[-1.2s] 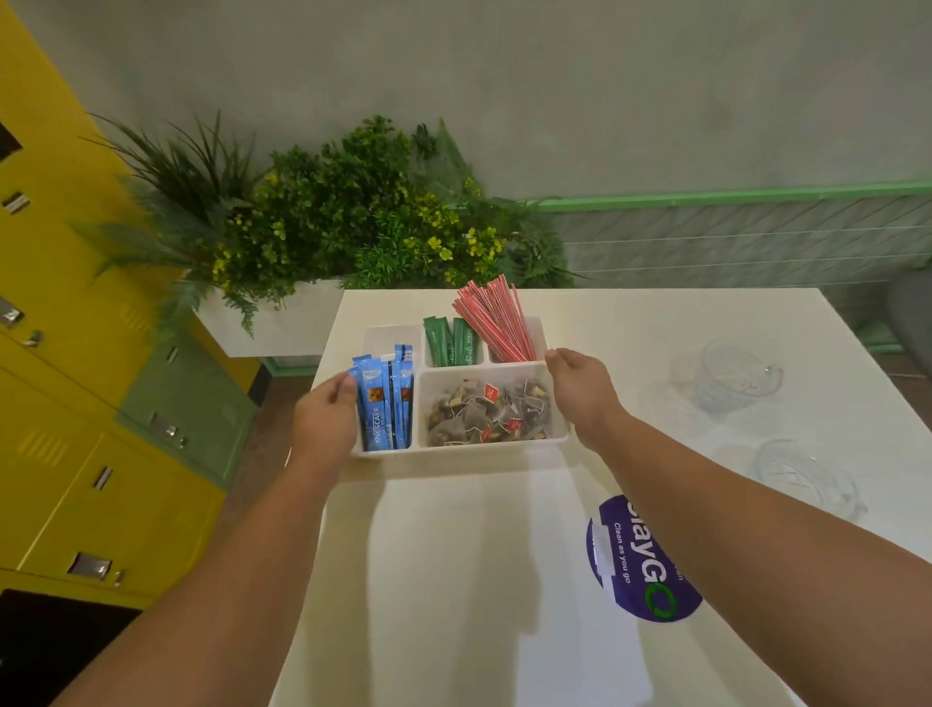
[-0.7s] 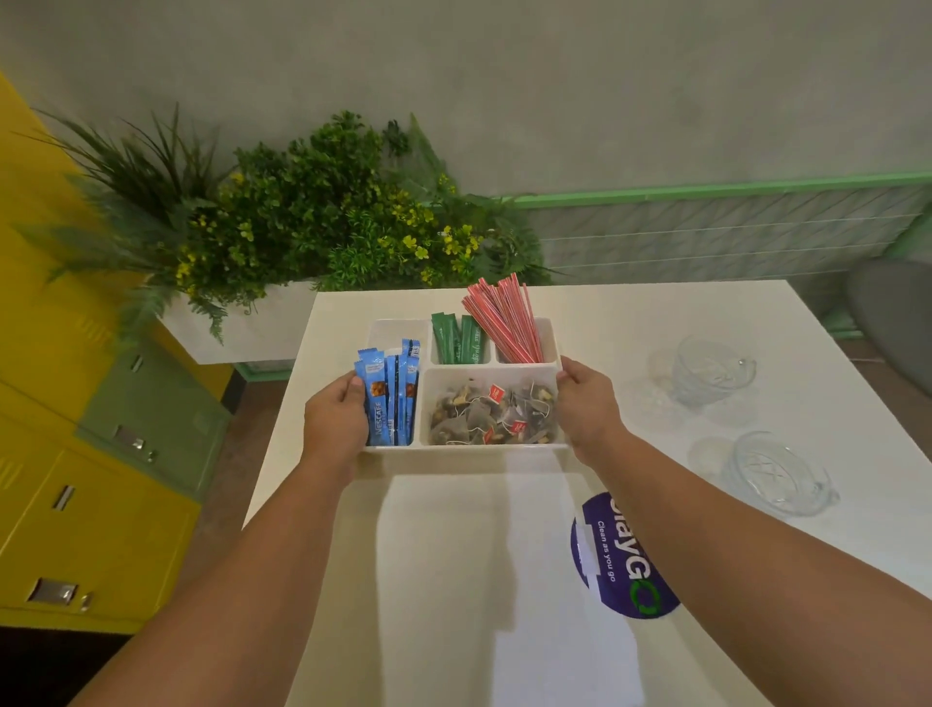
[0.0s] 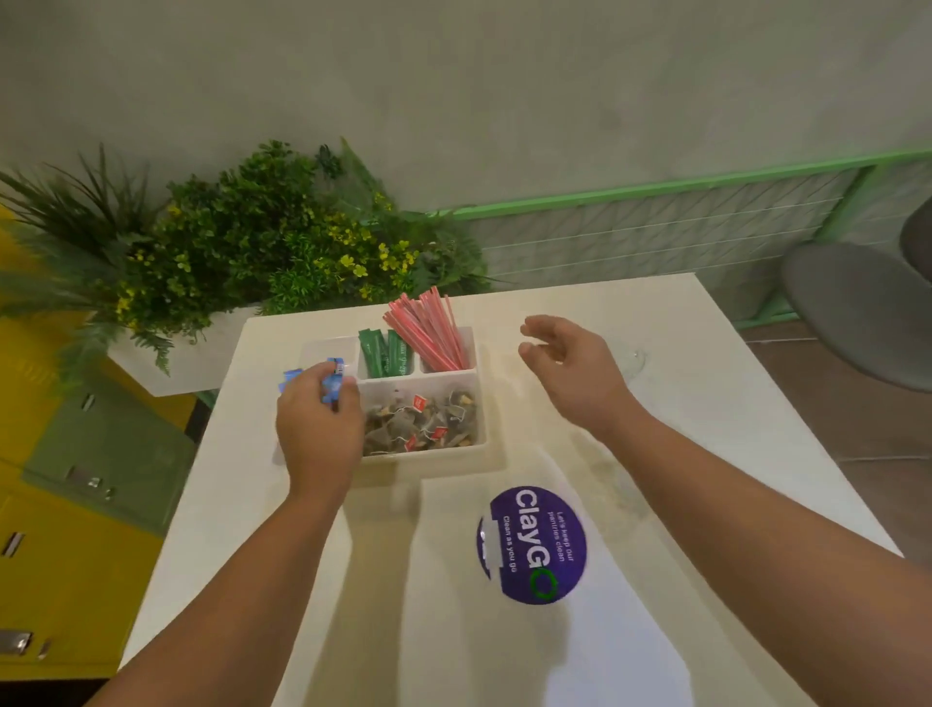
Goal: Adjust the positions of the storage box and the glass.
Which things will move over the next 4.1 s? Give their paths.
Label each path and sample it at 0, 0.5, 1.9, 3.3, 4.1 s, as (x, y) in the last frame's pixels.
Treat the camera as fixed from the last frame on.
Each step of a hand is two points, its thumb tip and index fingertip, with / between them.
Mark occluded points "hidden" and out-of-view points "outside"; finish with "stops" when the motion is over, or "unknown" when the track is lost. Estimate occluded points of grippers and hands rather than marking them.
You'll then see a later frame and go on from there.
clear glass cup: (625, 364) (625, 364) (522, 342) (530, 343) (530, 343)
clear glass cup: (652, 457) (652, 457) (652, 457) (558, 410) (532, 400)
left hand: (350, 377)/(337, 364) (619, 391)/(560, 332) (547, 370)/(486, 301) (578, 454)/(540, 380) (547, 438)/(503, 362)
right hand: (528, 344)/(530, 322) (648, 383)/(654, 327) (538, 358)/(546, 306) (587, 450)/(573, 384) (557, 440)/(538, 372)

